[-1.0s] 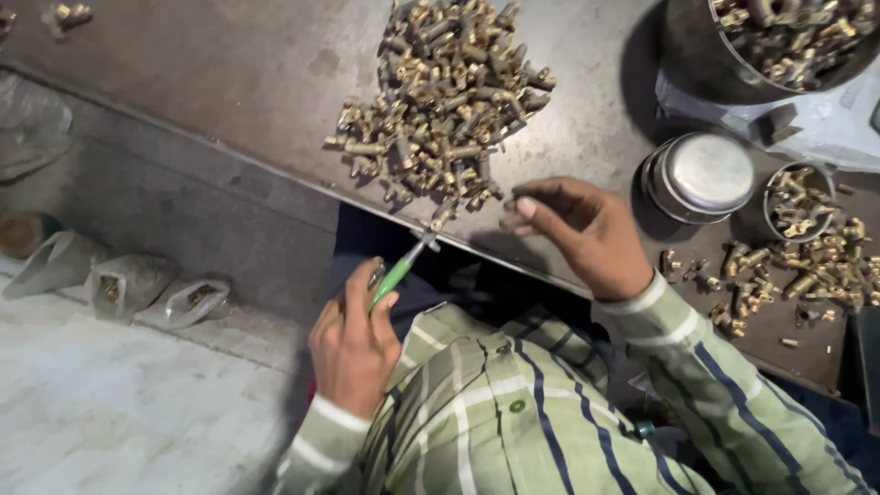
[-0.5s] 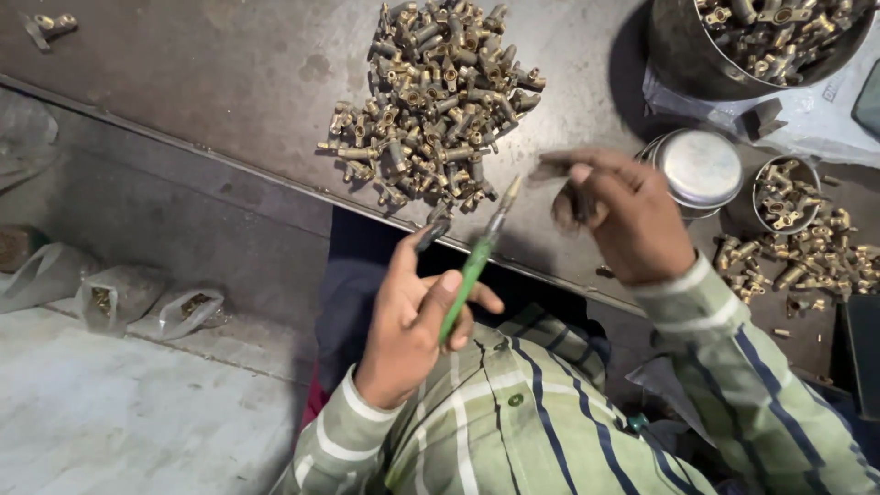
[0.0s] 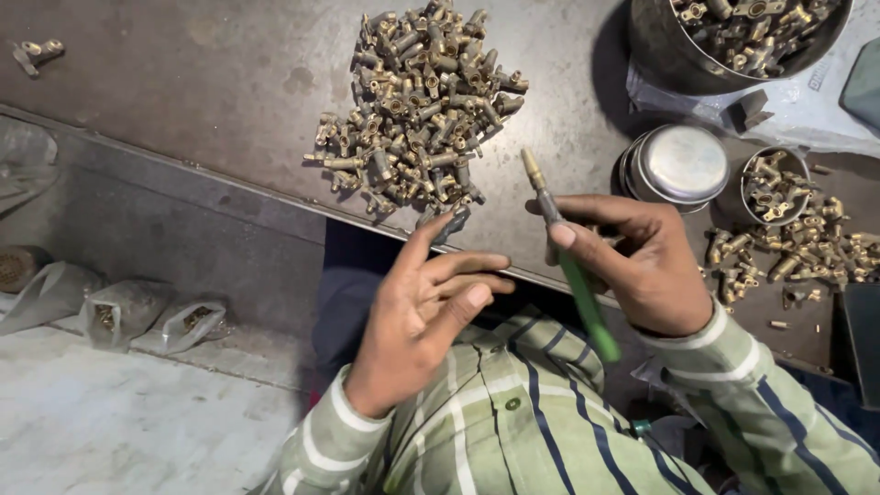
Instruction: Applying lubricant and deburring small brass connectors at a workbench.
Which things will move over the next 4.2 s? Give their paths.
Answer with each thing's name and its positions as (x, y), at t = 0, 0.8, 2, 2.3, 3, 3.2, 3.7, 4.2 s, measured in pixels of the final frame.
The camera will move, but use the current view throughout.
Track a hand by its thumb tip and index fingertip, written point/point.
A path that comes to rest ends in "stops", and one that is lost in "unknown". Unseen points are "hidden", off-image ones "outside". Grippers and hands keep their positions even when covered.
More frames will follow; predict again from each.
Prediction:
green-handled deburring tool: (577, 282) (498, 237) (444, 247) (443, 243) (484, 238) (444, 285) (470, 270) (544, 282)
small brass connector: (533, 173) (566, 185) hidden hidden hidden hidden hidden hidden
small brass connector: (512, 83) (512, 83) (512, 83) (510, 76) (534, 185) (494, 223) (503, 215) (561, 172)
left hand: (481, 291)/(459, 211) (469, 268)/(470, 225) (437, 265)/(402, 206) (438, 266)/(409, 214) (464, 267)/(447, 207) (444, 299)/(415, 255) (460, 282)/(433, 239) (497, 271)/(466, 210)
right hand: (558, 231)/(543, 211) (594, 160)/(567, 153) (545, 103)/(546, 97) (516, 75)/(522, 65) (548, 193)/(543, 168) (525, 235)/(513, 199) (510, 204)/(496, 185) (552, 240)/(528, 219)

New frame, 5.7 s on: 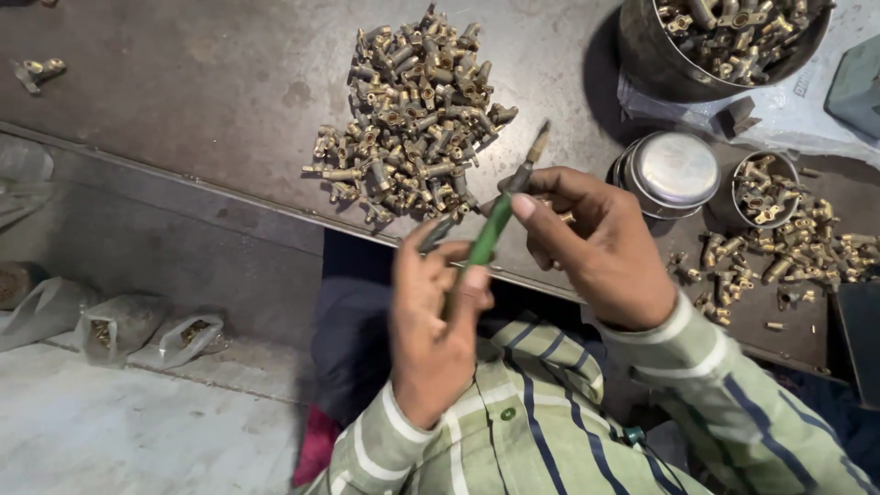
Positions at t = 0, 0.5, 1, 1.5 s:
green-handled deburring tool: (488, 237) (487, 243) (471, 265) (474, 246)
small brass connector: (538, 146) (560, 189) (553, 201) (545, 198)
left hand: (492, 279)/(449, 221) (434, 290)/(453, 247) (440, 288)/(435, 243) (431, 281)/(425, 245)
right hand: (521, 212)/(512, 199) (606, 163)/(579, 160) (569, 201)/(537, 167) (580, 172)/(560, 214)

